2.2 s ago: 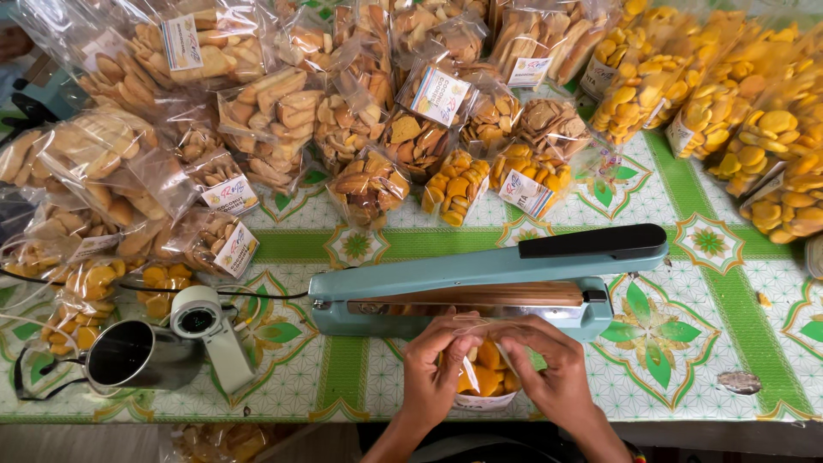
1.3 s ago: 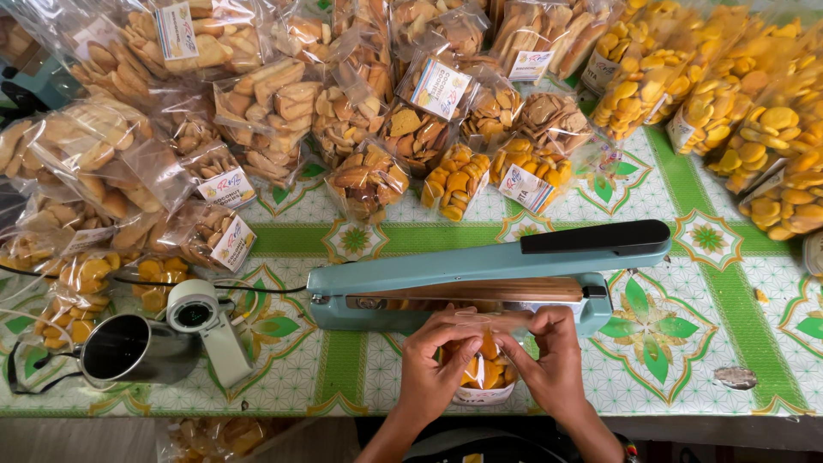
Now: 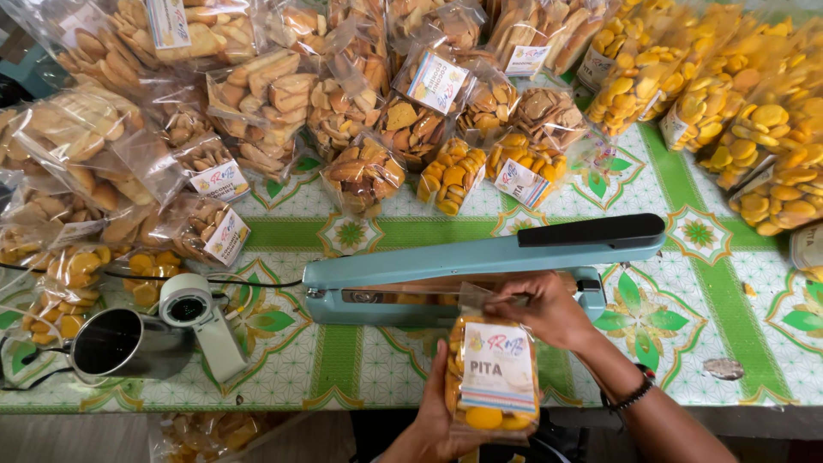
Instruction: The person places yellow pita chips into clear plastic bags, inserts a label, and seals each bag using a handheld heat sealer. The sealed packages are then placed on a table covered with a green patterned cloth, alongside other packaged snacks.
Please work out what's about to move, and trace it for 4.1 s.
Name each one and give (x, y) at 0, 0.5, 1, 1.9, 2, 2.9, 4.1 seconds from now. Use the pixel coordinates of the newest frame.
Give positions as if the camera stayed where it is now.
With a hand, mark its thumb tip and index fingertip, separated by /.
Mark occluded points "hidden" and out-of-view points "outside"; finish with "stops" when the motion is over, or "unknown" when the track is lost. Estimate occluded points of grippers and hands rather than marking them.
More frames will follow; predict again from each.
clear bag of yellow pita chips: (494, 370) (491, 340) stops
light blue heat sealer with black handle: (471, 277) (471, 277) (471, 277) (462, 291) stops
left hand: (436, 342)/(514, 353) (431, 318)/(507, 324) stops
right hand: (493, 311)/(491, 310) (484, 295)/(472, 285) (509, 260)/(499, 259) (509, 246)/(505, 243) stops

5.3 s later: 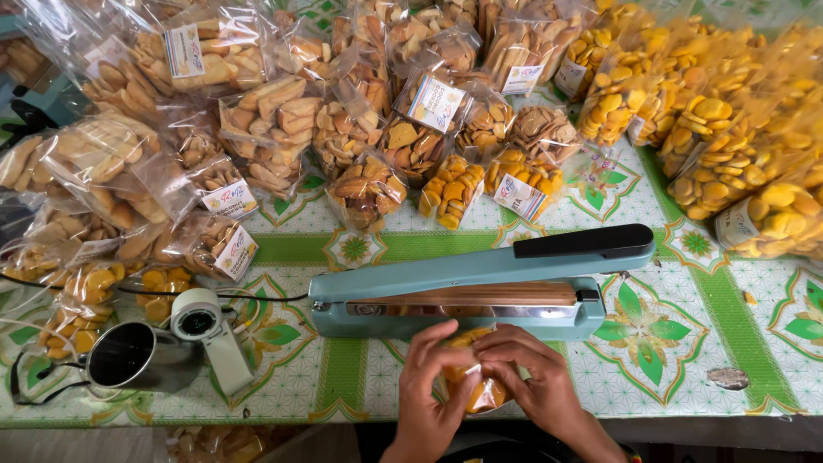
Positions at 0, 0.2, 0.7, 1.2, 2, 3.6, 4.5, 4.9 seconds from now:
clear bag of yellow pita chips: (476, 373) (488, 377) (481, 373) (486, 377) (604, 382) (490, 145) stops
clear bag of yellow pita chips: (769, 221) (769, 221) (769, 221) (769, 221) (769, 221) hidden (465, 365) (464, 368)
left hand: (479, 383)/(461, 350) (471, 370)/(465, 370) (504, 387)/(457, 309) (504, 387)/(459, 311) (479, 389)/(447, 317) (494, 430)/(498, 366) (482, 405)/(431, 311) (466, 389)/(447, 372)
right hand: (487, 366)/(486, 359) (502, 367)/(498, 355) (485, 375)/(474, 324) (487, 369)/(492, 366) (659, 357)/(657, 339) unknown

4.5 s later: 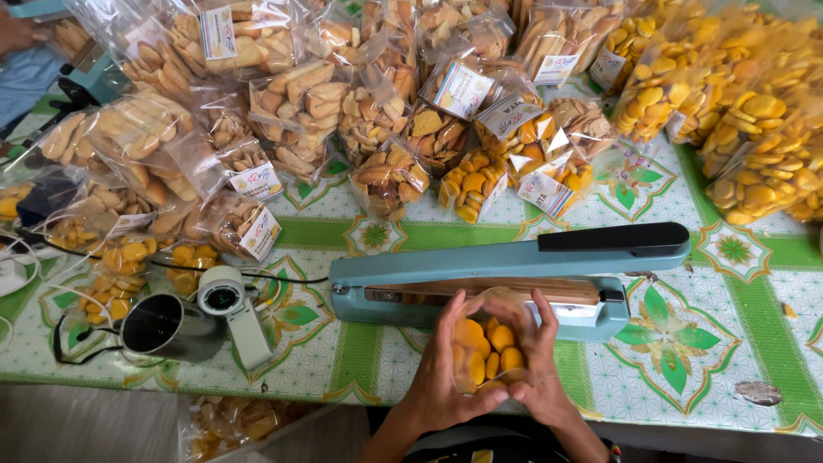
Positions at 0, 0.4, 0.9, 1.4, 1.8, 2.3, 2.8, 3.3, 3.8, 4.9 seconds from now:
clear bag of yellow pita chips: (490, 347) (488, 350) (494, 369) (510, 374) (509, 370) (510, 358) (507, 355) (511, 354) (509, 352) (517, 382)
left hand: (500, 391)/(454, 295) (486, 373)/(467, 356) (477, 355)/(474, 350) (480, 388)/(490, 381) (477, 353)/(492, 352) (489, 334)/(493, 330) (497, 343)/(498, 334) (498, 333)/(501, 326) (497, 327)/(464, 318) (459, 364)/(524, 371)
right hand: (514, 398)/(541, 295) (502, 383)/(511, 347) (512, 374)/(496, 357) (529, 403)/(523, 380) (525, 372)/(530, 357) (517, 343)/(515, 335) (512, 339)/(509, 327) (514, 336)/(513, 327) (520, 337)/(553, 324) (523, 323)/(522, 324)

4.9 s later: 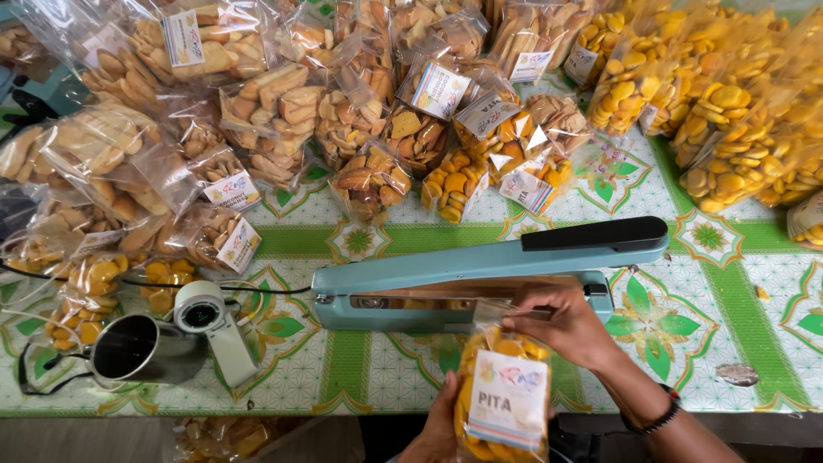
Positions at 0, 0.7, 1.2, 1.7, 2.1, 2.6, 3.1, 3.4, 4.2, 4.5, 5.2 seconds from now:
clear bag of yellow pita chips: (504, 388) (499, 355) (493, 346) (496, 353) (493, 351) (492, 350) (491, 351) (491, 352) (489, 352) (488, 351) (493, 363)
light blue heat sealer with black handle: (476, 282) (476, 282) (476, 282) (465, 292) (465, 294) (463, 295) (462, 295) (461, 296) (457, 296) (456, 294) (470, 291)
left hand: (446, 369)/(511, 370) (446, 331)/(510, 332) (442, 326)/(507, 326) (446, 329)/(511, 330) (440, 330)/(505, 330) (438, 329)/(505, 330) (438, 330)/(505, 331) (437, 331)/(504, 332) (437, 331)/(504, 332) (437, 330)/(502, 330) (448, 351)/(499, 347)
right hand: (507, 324)/(506, 324) (500, 298)/(485, 295) (624, 161)/(601, 161) (482, 265)/(480, 268) (473, 270)/(471, 273) (475, 270)/(473, 273) (478, 263)/(486, 256) (484, 262)/(489, 252) (482, 262)/(488, 250) (481, 261)/(487, 249) (489, 197)/(485, 180)

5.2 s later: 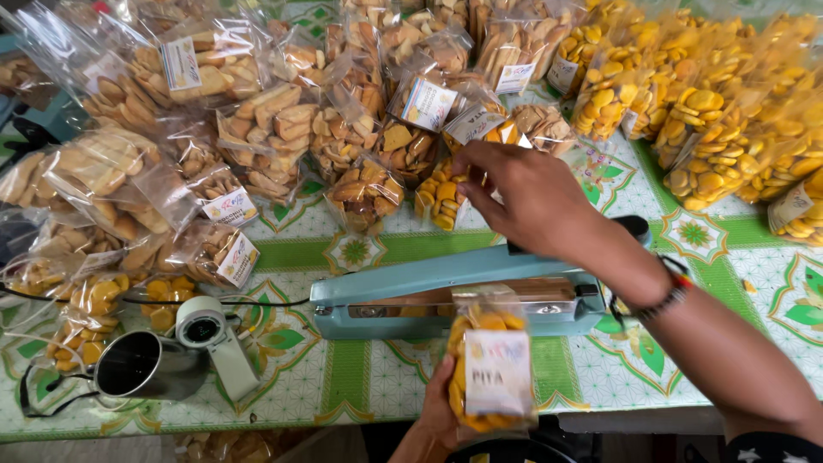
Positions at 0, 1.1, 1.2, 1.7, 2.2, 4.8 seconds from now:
clear bag of yellow pita chips: (491, 364) (489, 358) (490, 357) (484, 365) (497, 365) (388, 74)
clear bag of yellow pita chips: (711, 167) (711, 167) (711, 167) (711, 167) (711, 167) (730, 220)
left hand: (447, 354)/(497, 349) (468, 344)/(471, 351) (471, 347)/(472, 346) (517, 388)/(471, 306) (522, 392)/(474, 311) (516, 386)/(503, 331)
right hand: (480, 201)/(476, 185) (516, 353)/(514, 341) (516, 355)/(512, 338) (495, 364)/(482, 325) (493, 356)/(497, 357) (741, 247)/(718, 230)

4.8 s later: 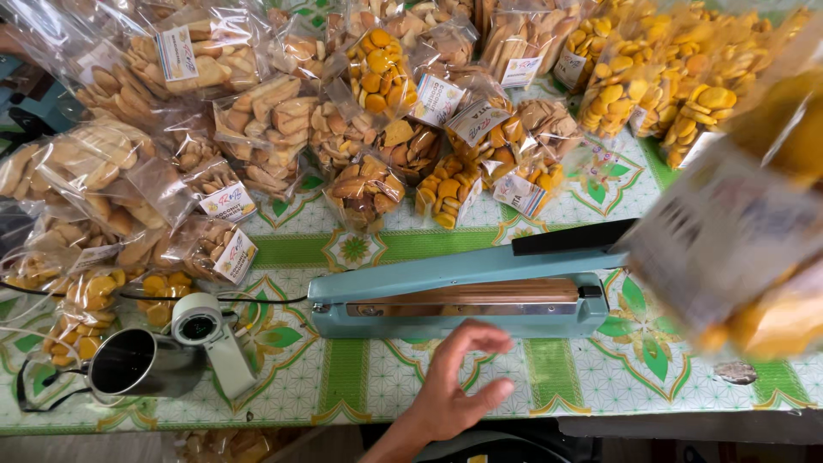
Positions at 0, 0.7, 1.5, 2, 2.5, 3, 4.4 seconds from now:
clear bag of yellow pita chips: (733, 225) (491, 351) (492, 355) (493, 360) (493, 363) (488, 365) (492, 397)
left hand: (512, 389)/(501, 333) (500, 403)/(463, 314) (491, 361)/(475, 326) (489, 370)/(472, 364) (491, 367)/(469, 366) (473, 353)/(474, 353) (479, 367)/(487, 360)
right hand: (743, 254)/(720, 236) (552, 372)/(540, 285) (509, 378)/(515, 346) (522, 365)/(512, 353) (527, 323)/(516, 319) (510, 320)/(503, 324) (508, 391)/(504, 378)

